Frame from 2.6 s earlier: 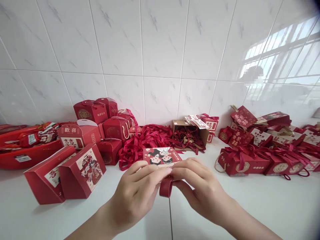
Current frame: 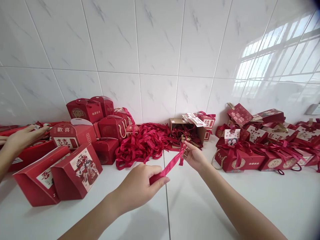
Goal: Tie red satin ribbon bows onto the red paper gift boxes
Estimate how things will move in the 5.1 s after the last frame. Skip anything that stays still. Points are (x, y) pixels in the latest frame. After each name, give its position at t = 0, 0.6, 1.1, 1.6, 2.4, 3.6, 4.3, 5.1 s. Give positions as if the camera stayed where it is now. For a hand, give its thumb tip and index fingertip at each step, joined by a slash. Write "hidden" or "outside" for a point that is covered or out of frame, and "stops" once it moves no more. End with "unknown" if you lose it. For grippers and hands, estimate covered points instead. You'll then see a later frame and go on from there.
red satin ribbon: (169, 167) (152, 184) stops
red gift box with bride and groom in red robes: (78, 173) (78, 173) (91, 177) (99, 179) (152, 181) stops
tan handle strap with gold stud: hidden hidden hidden hidden (180, 151) (167, 202) (168, 220) (164, 208)
right hand: (183, 141)/(181, 146) (191, 152)/(192, 148) (194, 151)/(194, 152) (195, 151)/(193, 148) (193, 142)/(190, 141) (163, 203)/(160, 203) (166, 198)/(166, 197) (161, 190)/(164, 191)

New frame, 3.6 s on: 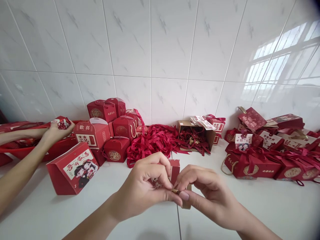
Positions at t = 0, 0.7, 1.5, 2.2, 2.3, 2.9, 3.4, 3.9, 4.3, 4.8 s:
red gift box with bride and groom in red robes: (173, 170) (173, 170) (173, 170) (161, 176) (162, 176) (163, 177) (167, 182) (177, 180) (180, 170) (183, 177)
tan handle strap with gold stud: (186, 197) (188, 212) (183, 201) (197, 198) (187, 187) (173, 179) (179, 179) (173, 175) (175, 181) (161, 169)
left hand: (182, 204)/(169, 196) (173, 184)/(185, 183) (169, 177)/(180, 181) (152, 168)/(146, 161) (153, 165)/(146, 161) (161, 158)/(160, 161) (165, 159)/(164, 167) (180, 178)/(168, 171) (175, 174)/(168, 164) (148, 166)/(147, 170)
right hand: (181, 197)/(179, 196) (185, 192)/(184, 191) (179, 185)/(182, 186) (191, 179)/(193, 180) (183, 176)/(185, 179) (169, 167)/(170, 170) (175, 163)/(175, 165) (177, 169)/(184, 170) (184, 181)/(196, 183) (188, 181)/(201, 180)

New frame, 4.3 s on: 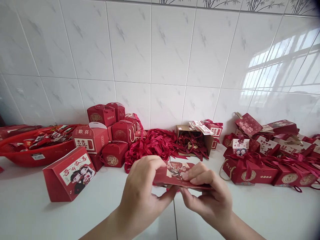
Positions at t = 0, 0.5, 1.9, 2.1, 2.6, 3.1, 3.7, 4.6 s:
red gift box with bride and groom in red robes: (178, 175) (180, 183) (179, 187) (173, 189) (175, 189) (178, 185) (173, 185) (251, 124)
tan handle strap with gold stud: (173, 186) (158, 174) (158, 220) (159, 223) (162, 218) (156, 187) (159, 181) (239, 115)
left hand: (173, 180)/(166, 169) (146, 171)/(145, 174) (166, 195)/(176, 185) (165, 201)/(179, 190) outside/(175, 177) (169, 191)/(169, 179) (167, 182)/(165, 176) (156, 167)/(151, 153)
right hand: (181, 187)/(193, 188) (185, 186)/(197, 185) (176, 201)/(182, 202) (178, 202)/(183, 205) (183, 210)/(192, 221) (180, 193)/(182, 182) (179, 185)/(175, 184) (228, 135)/(243, 126)

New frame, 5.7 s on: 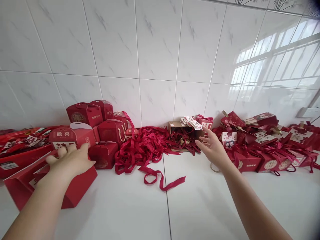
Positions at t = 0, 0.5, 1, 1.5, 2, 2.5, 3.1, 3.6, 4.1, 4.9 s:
plain red gift box: hidden hidden hidden (170, 170) (175, 171) (173, 174) (174, 179) (176, 178) (176, 177) (174, 178)
white wedding couple card: hidden hidden hidden hidden (194, 122) (197, 125) (182, 158) (176, 161) (173, 161) (173, 164)
right hand: (196, 140)/(202, 126) (195, 144)/(198, 132) (164, 174)/(164, 151) (177, 154)/(175, 148) (197, 129)/(194, 133) (198, 123)/(197, 124) (194, 156)/(196, 163) (186, 171)/(194, 177) (182, 162)/(178, 148) (177, 157)/(180, 155)

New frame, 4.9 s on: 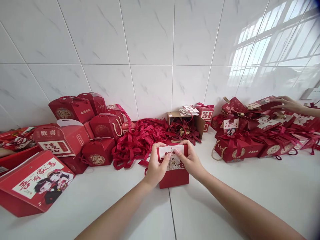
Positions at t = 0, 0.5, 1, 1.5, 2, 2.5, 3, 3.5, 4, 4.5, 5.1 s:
plain red gift box: (174, 173) (173, 174) (174, 173) (174, 171) (175, 170) (176, 174) (183, 219) (183, 229) (184, 225) (176, 226) (179, 217)
white wedding couple card: (173, 157) (172, 158) (173, 160) (173, 159) (175, 159) (177, 161) (183, 211) (193, 224) (187, 217) (178, 217) (179, 207)
tan handle strap with gold stud: hidden hidden hidden (180, 138) (179, 138) (189, 133) hidden (182, 189) (176, 173) (168, 157) hidden
left hand: (169, 153)/(165, 147) (170, 153)/(165, 148) (170, 153)/(166, 153) (170, 153)/(165, 153) (171, 152)/(166, 153) (174, 155)/(169, 157) (177, 188)/(168, 192) (190, 211)/(175, 208) (185, 203)/(170, 197) (176, 193)/(166, 196) (179, 185)/(171, 178)
right hand: (176, 150)/(180, 147) (176, 150)/(179, 147) (185, 142)/(180, 148) (191, 134)/(189, 132) (187, 135)/(187, 132) (191, 130)/(191, 131) (207, 162)/(197, 172) (199, 175)/(188, 178) (195, 162)/(177, 169) (188, 172)/(174, 175) (183, 161)/(171, 166)

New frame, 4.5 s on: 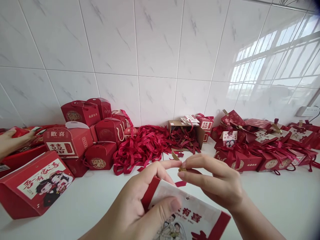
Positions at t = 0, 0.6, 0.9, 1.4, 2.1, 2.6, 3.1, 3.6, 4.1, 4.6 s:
plain red gift box: (182, 222) (184, 216) (166, 188) (167, 177) (168, 179) (174, 171) (171, 177) (178, 180) (183, 176) (184, 169)
white wedding couple card: (184, 215) (184, 208) (166, 166) (166, 164) (168, 166) (174, 158) (170, 172) (175, 180) (181, 177) (184, 172)
tan handle strap with gold stud: (178, 161) hidden hidden (177, 167) (172, 168) (171, 159) (149, 150) (153, 189) (154, 186) (162, 189)
left hand: (183, 193)/(172, 197) (184, 187)/(177, 182) (165, 153)/(159, 148) (163, 155)/(159, 156) (166, 159)/(163, 159) (169, 162)/(160, 149) (144, 144)/(139, 142) (162, 175)/(169, 171) (167, 172)/(167, 171) (172, 178)/(174, 175)
right hand: (191, 178)/(179, 179) (186, 168)/(175, 172) (208, 144)/(205, 144) (173, 159)/(173, 159) (171, 157)/(172, 155) (175, 151)/(183, 156) (171, 167)/(181, 166) (176, 191)/(186, 188) (181, 186)/(191, 188) (180, 181)/(190, 182)

